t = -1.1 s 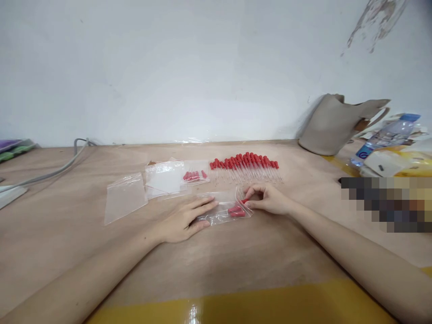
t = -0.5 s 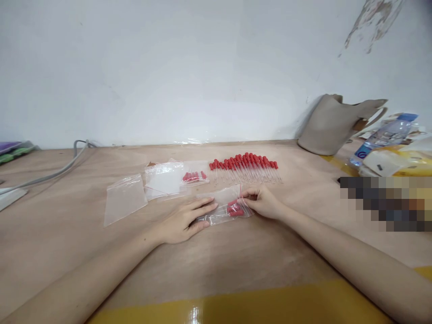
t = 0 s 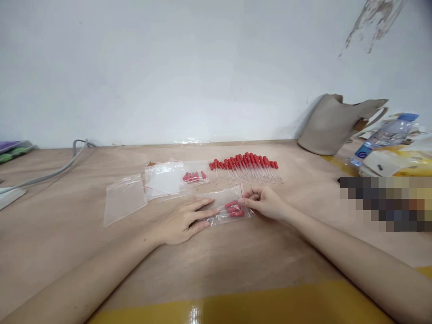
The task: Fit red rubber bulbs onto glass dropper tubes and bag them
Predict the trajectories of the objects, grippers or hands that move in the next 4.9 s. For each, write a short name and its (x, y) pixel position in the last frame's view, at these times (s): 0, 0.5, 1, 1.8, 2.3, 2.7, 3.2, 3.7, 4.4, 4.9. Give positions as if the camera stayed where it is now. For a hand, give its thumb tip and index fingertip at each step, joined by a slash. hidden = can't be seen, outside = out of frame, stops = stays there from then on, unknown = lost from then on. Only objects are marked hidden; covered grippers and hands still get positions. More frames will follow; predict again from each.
glass dropper with red bulb: hidden hidden hidden (259, 183) (259, 186) (256, 186) (253, 189) (236, 199) (224, 202) (222, 202)
right hand: (238, 202)/(243, 202) (244, 185)/(248, 187) (240, 164)/(242, 163) (255, 180)/(266, 166) (260, 179)/(265, 176) (256, 181)/(260, 178) (255, 183)/(258, 181) (245, 201)/(244, 194) (237, 196)/(234, 202) (240, 191)/(242, 191)

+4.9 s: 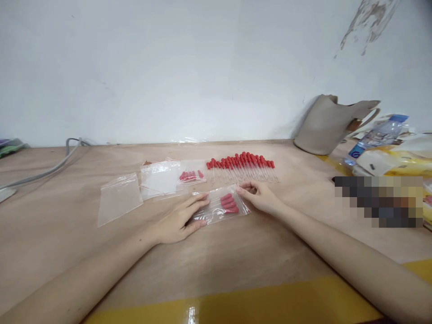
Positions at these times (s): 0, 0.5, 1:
right hand: (236, 190)/(239, 191) (243, 181)/(245, 182) (244, 152)/(243, 154)

